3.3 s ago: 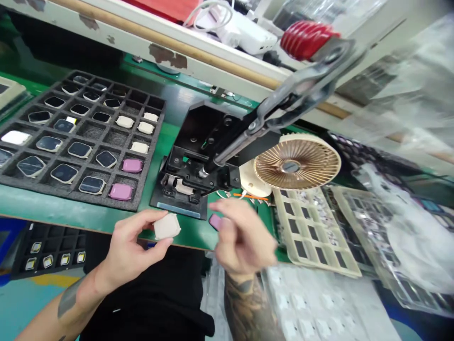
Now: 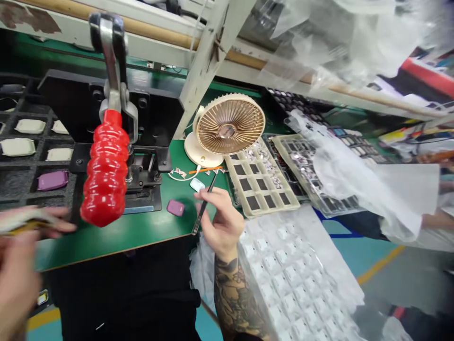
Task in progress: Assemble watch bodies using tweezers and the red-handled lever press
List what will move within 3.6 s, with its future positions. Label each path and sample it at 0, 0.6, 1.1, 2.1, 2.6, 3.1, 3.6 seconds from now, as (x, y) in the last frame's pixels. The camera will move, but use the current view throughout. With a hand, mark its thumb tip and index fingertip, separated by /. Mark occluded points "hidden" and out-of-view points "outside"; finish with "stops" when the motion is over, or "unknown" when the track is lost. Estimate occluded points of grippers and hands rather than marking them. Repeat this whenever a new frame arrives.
black tweezers: (205, 202) (165, 226) (167, 210) (238, 183) (224, 197) (211, 198) (211, 198)
cream watch body: hidden (116, 211) (115, 215) (115, 212) (131, 215) (138, 220) (139, 222)
right hand: (202, 206)/(200, 198) (148, 222)/(146, 217) (149, 210)/(151, 208) (203, 191)/(207, 197) (216, 192)/(214, 184) (256, 173)/(252, 170) (261, 152)/(265, 154)

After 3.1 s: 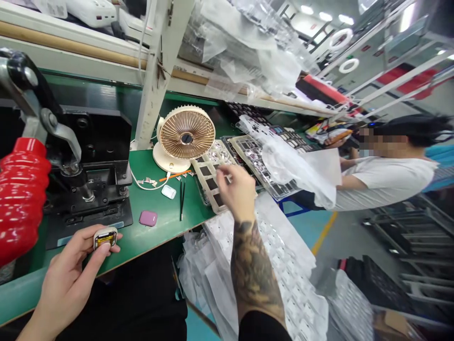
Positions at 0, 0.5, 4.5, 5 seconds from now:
right hand: (217, 171)/(214, 169) (222, 152)/(226, 153) unknown

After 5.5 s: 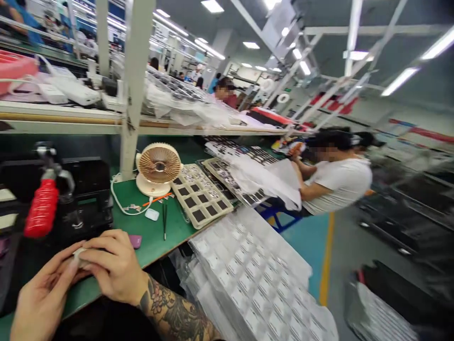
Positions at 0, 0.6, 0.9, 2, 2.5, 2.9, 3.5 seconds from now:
red-handled press lever: (42, 208) (42, 208) (42, 208) (42, 208) (42, 208) (42, 208) (128, 169)
cream watch body: (80, 254) (89, 257) (90, 260) (84, 257) (93, 261) (96, 265) (68, 254)
left hand: (78, 261)/(78, 248) (83, 261)/(88, 250) (83, 267)/(90, 261) (78, 258)/(87, 251) (85, 268)/(93, 260) (87, 276)/(98, 263) (71, 257)/(72, 246)
right hand: (80, 266)/(77, 255) (91, 259)/(85, 253) (95, 258)/(84, 262) (89, 260)/(85, 241) (97, 258)/(91, 257) (96, 261)/(91, 265) outside/(26, 166)

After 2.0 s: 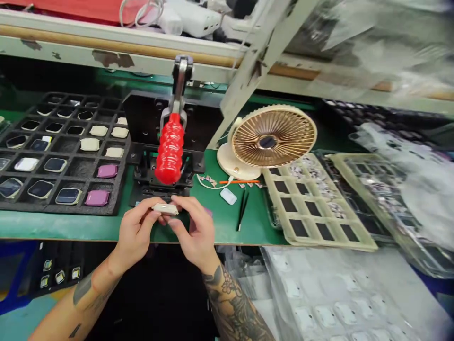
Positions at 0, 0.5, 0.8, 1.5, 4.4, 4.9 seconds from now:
red-handled press lever: (170, 150) (170, 150) (170, 150) (251, 129) (157, 178) (157, 178)
black tweezers: (242, 209) (242, 209) (242, 209) hidden (249, 206) (270, 235)
cream watch body: (165, 209) (172, 217) (174, 223) (154, 201) hidden hidden
left hand: (160, 207)/(167, 205) (164, 219)/(172, 216) (166, 227)/(176, 222) (159, 206)/(157, 194) unknown
right hand: (169, 215)/(170, 196) (176, 217)/(171, 214) (176, 221)/(170, 220) (137, 96)/(153, 93) (248, 211)/(247, 200) (247, 219)/(247, 211)

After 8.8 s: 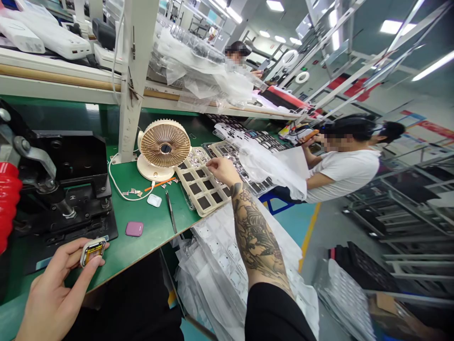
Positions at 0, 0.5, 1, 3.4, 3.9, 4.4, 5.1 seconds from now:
cream watch body: hidden hidden hidden hidden hidden (81, 254) (93, 251)
cream watch back cover: hidden hidden hidden hidden (218, 228) (205, 221) (92, 240)
right hand: (206, 169)/(207, 168) (197, 170)/(202, 166) (198, 173)/(203, 171) (209, 238)/(203, 231) (216, 226)/(214, 224) (206, 227)/(207, 225) (95, 247)/(98, 230)

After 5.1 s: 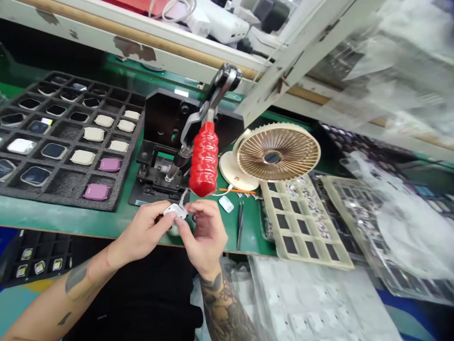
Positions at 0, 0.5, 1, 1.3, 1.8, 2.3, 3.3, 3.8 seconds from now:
cream watch body: (172, 219) (164, 225) (159, 222) (154, 230) (169, 217) (164, 209) (164, 216) (153, 202)
cream watch back cover: (176, 210) (169, 213) (162, 206) (168, 212) (200, 217) (174, 214) (164, 213) (153, 200)
left hand: (178, 210)/(172, 225) (170, 215)/(172, 227) (166, 204)/(169, 216) (174, 205)/(171, 224) (172, 220)/(171, 198) (168, 216)/(173, 200) (161, 218)/(165, 208) (150, 198)/(152, 187)
right hand: (178, 218)/(186, 206) (216, 164)/(213, 167) unknown

